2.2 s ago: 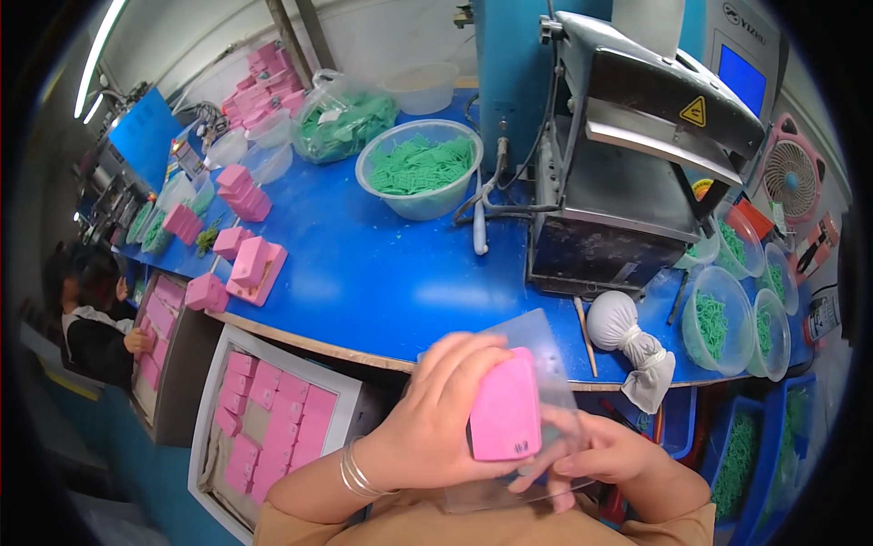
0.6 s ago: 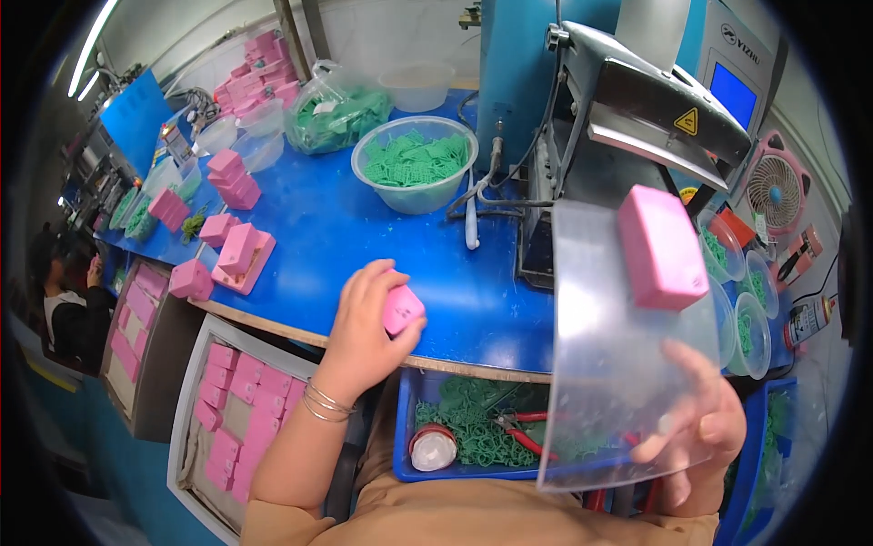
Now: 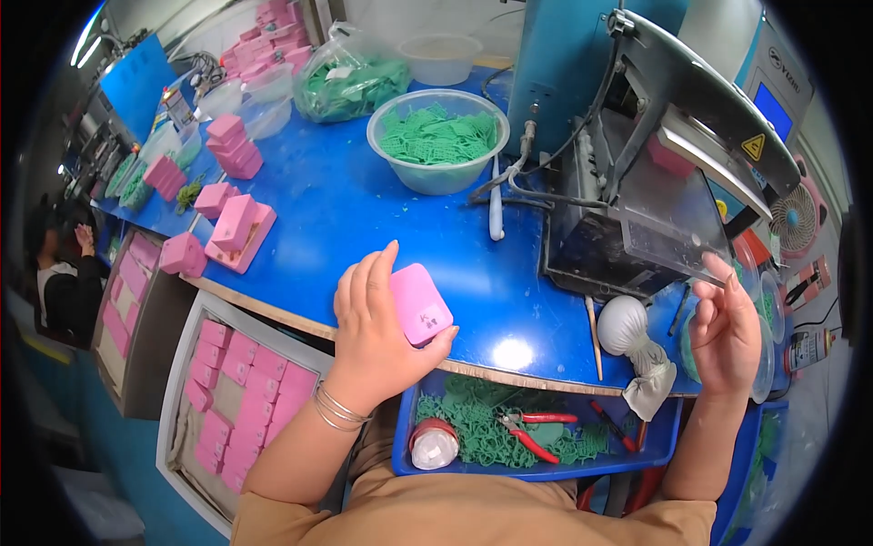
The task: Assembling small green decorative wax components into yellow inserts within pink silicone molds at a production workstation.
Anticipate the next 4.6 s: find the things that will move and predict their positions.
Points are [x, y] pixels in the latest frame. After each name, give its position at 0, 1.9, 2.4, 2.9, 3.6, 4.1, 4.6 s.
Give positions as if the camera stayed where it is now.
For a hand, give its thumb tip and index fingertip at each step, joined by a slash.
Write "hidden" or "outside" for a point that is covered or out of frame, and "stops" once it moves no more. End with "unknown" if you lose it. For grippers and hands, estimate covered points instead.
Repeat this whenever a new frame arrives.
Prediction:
pink silicone mold with marking: [417, 303] [224, 392] [227, 388] [228, 394] stops
pink split silicone mold: hidden [209, 454] [209, 454] [245, 470] [387, 502] [422, 498] [417, 514]
left hand: [440, 330]/[393, 248] [242, 383]/[234, 373] [242, 385]/[233, 375] [229, 423]/[211, 412] [420, 488]/[399, 465] [451, 501]/[436, 471] [424, 492]/[400, 461]

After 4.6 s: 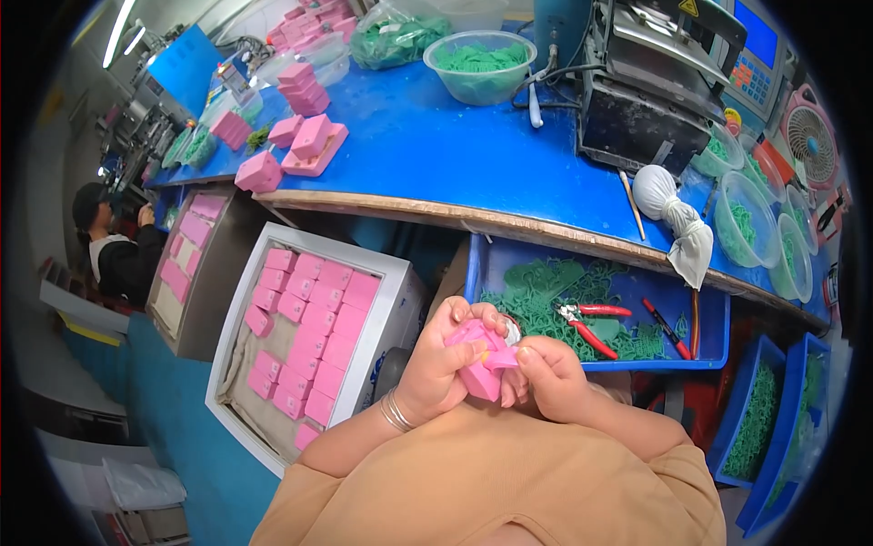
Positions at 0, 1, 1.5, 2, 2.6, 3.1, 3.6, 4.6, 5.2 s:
pink split silicone mold: [477, 360] [516, 347] [517, 332] [487, 342] [482, 356] [483, 355] [488, 352] [499, 350] [500, 355]
pink plug with yellow insert: [501, 358] [608, 203] stops
small green wax piece: hidden hidden [538, 328] [483, 319] [492, 350] [484, 338] [489, 336] [501, 347] [500, 352]
left hand: [484, 348]/[461, 319] [513, 376]/[525, 331] [506, 384]/[498, 306] [484, 320]/[515, 320] [443, 299]/[495, 312] [439, 290]/[507, 324] [443, 294]/[509, 318] [491, 320]/[513, 322] [481, 317]/[503, 331]
right hand: [518, 350]/[517, 381] [501, 362]/[506, 319] [554, 315]/[534, 303] [524, 379]/[519, 359] [498, 372]/[491, 338] [518, 333]/[513, 325] [511, 335]/[508, 340] [520, 351]/[525, 325] [515, 355]/[518, 344]

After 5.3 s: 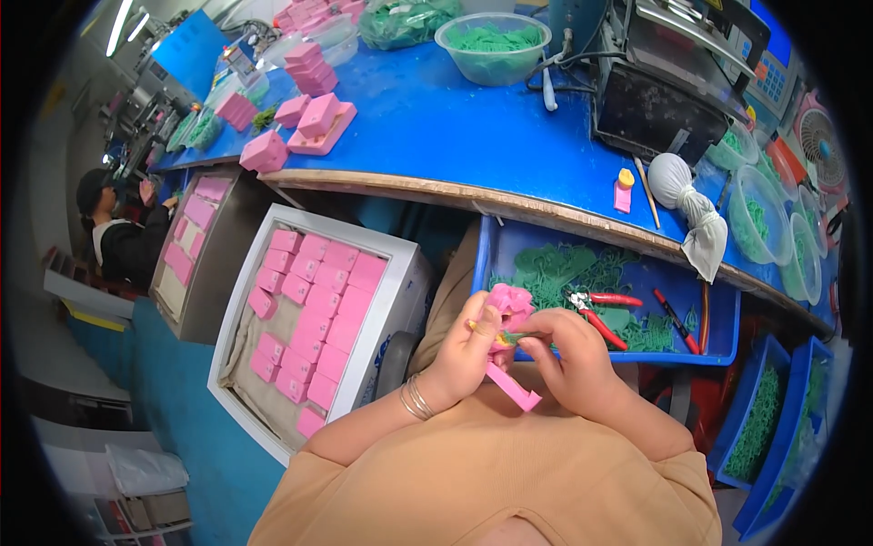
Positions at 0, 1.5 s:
pink split silicone mold: [509, 341] [491, 145]
small green wax piece: [510, 339] [530, 316]
left hand: [490, 302]/[511, 316] [530, 335]/[536, 323]
right hand: [525, 342]/[528, 330] [540, 337]/[534, 349]

